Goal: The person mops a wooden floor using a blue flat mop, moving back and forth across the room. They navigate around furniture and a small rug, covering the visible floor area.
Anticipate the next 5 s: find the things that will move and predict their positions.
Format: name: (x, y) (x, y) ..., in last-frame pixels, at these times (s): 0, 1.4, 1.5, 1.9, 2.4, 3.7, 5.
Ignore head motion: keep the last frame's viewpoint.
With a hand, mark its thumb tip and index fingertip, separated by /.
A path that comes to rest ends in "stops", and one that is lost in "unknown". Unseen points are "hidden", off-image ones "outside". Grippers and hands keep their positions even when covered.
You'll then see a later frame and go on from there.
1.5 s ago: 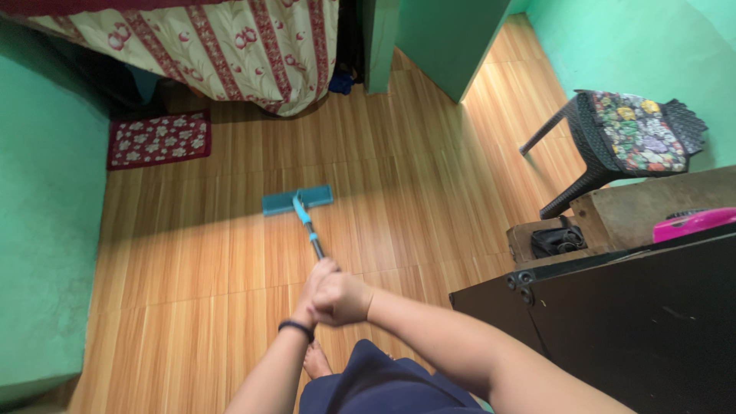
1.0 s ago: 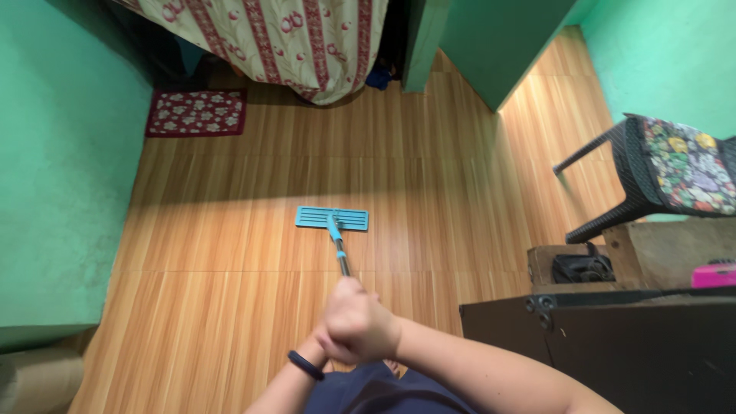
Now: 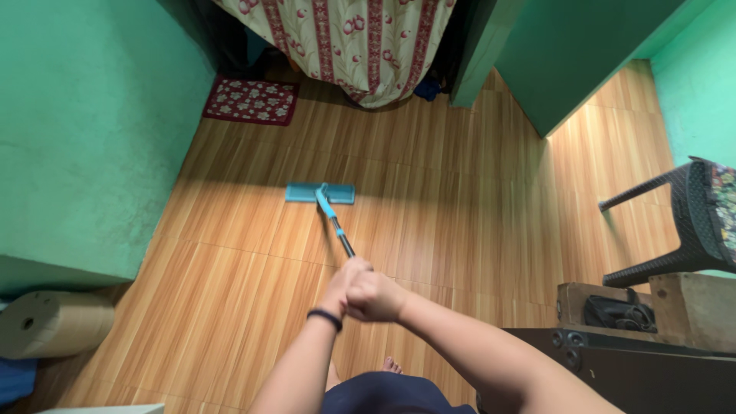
blue flat mop: (322, 200) (248, 255) (247, 251) (285, 298) (327, 300) (443, 289) (509, 306)
left hand: (365, 276)/(369, 275) (290, 329)/(291, 331) (283, 316)/(285, 321) (322, 394)/(316, 386) (340, 366)/(343, 364) (436, 384)/(434, 373) (497, 403)/(504, 401)
right hand: (341, 304)/(360, 303) (232, 386)/(254, 384) (234, 386)/(250, 382) outside outside (397, 413)/outside outside

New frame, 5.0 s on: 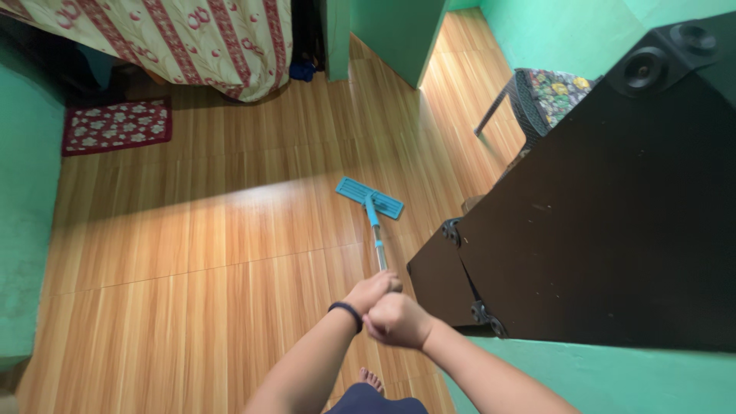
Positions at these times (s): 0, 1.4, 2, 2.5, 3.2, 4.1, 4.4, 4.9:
blue flat mop: (370, 206) (285, 219) (254, 251) (235, 293) (175, 310) (110, 332) (78, 319) (67, 339)
left hand: (393, 292)/(399, 289) (330, 285)/(332, 284) (320, 290)/(319, 287) (309, 314)/(310, 317) (279, 329)/(281, 332) (221, 346)/(224, 352) (198, 346)/(198, 347) (175, 363)/(177, 364)
right hand: (365, 321)/(381, 326) (310, 317)/(322, 318) (291, 326)/(316, 325) (282, 373)/(305, 364) (252, 401)/(267, 391) outside outside/(153, 412) outside

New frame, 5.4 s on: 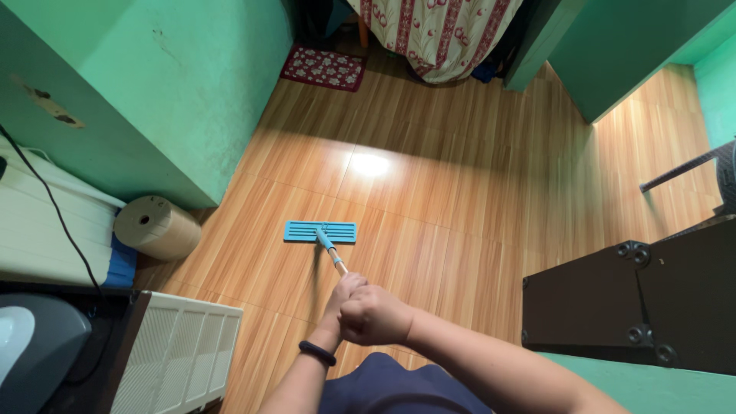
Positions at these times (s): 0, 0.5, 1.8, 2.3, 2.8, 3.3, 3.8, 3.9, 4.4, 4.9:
blue flat mop: (322, 237) (304, 238) (276, 240) (259, 225) (262, 233) (263, 238) (255, 227) (258, 240) (245, 231) (236, 233)
left hand: (364, 292)/(362, 295) (357, 287)/(355, 291) (328, 284)/(327, 289) (320, 286)/(322, 287) (333, 287)/(326, 293) (341, 287)/(334, 291) (315, 264)/(312, 262) (318, 267)/(318, 264) (317, 253)/(321, 261) (317, 257)/(318, 261)
right hand: (343, 330)/(357, 327) (336, 325)/(348, 322) (303, 325)/(313, 322) (304, 323)/(316, 316) (316, 333)/(327, 323) (338, 333)/(347, 322) (307, 306)/(313, 294) (325, 312)/(331, 300) (325, 294)/(331, 284) (314, 287)/(321, 276)

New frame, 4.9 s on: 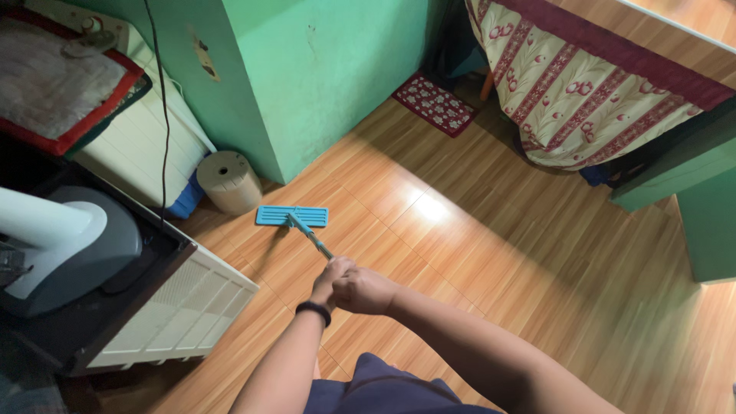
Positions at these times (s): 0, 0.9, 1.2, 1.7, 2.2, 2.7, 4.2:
blue flat mop: (296, 221) (259, 189) (258, 172) (292, 191) (327, 174) (349, 212) (436, 208)
left hand: (352, 273)/(351, 277) (300, 262)/(288, 262) (294, 257)/(284, 257) (303, 250)/(291, 245) (314, 239)/(311, 233) (349, 277)/(339, 268) (413, 297)/(406, 293)
right hand: (336, 303)/(347, 297) (255, 292)/(268, 288) (256, 286)/(264, 283) (246, 254)/(253, 255) (258, 248)/(265, 247) (282, 270)/(290, 271) (365, 293)/(377, 297)

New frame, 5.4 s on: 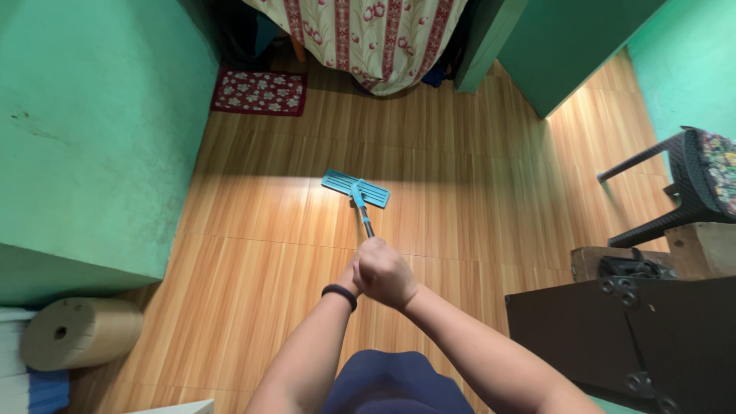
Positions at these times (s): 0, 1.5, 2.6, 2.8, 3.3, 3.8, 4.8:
blue flat mop: (357, 194) (337, 208) (291, 145) (296, 133) (286, 142) (270, 173) (243, 150)
left hand: (381, 254)/(386, 252) (411, 282)/(411, 270) (324, 229)/(319, 201) (318, 223)/(307, 193) (325, 223)/(314, 195) (342, 251)/(343, 244) (298, 233)/(283, 202)
right hand: (355, 267)/(369, 275) (398, 284)/(405, 271) (321, 214)/(324, 212) (320, 195)/(323, 198) (330, 220)/(333, 210) (342, 258)/(343, 248) (302, 225)/(305, 221)

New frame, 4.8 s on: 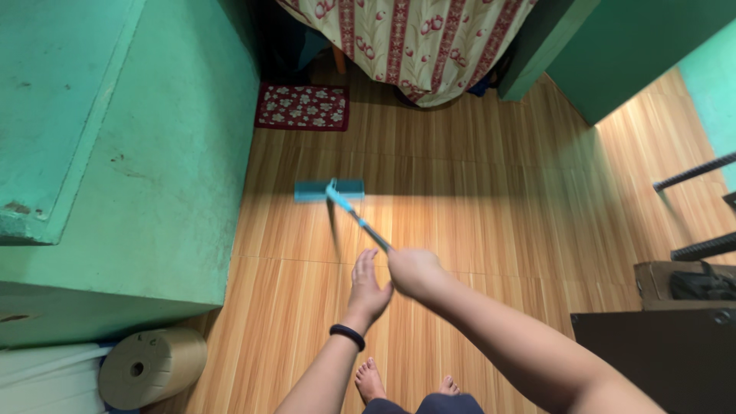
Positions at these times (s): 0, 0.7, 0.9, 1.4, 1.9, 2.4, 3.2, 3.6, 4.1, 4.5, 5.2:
blue flat mop: (335, 195) (319, 206) (313, 202) (345, 221) (320, 159) (308, 136) (299, 175) (276, 142) (268, 159) (269, 242) (274, 232)
left hand: (393, 280)/(376, 248) (374, 272)/(369, 256) (369, 269)/(367, 255) (417, 297)/(399, 275) (375, 238)/(362, 214) (368, 235)/(340, 209) (365, 246)/(362, 230) (335, 269)/(313, 250) (333, 264)/(311, 243) (378, 277)/(369, 262) (357, 290)/(349, 264)
right hand: (400, 273)/(401, 267) (379, 298)/(376, 290) (375, 294)/(374, 284) (409, 318)/(410, 309) (373, 245)/(368, 217) (361, 200)/(362, 194) (381, 266)/(369, 245) (319, 205)/(321, 205) (337, 221)/(334, 219) (404, 283)/(373, 265) (364, 295)/(355, 279)

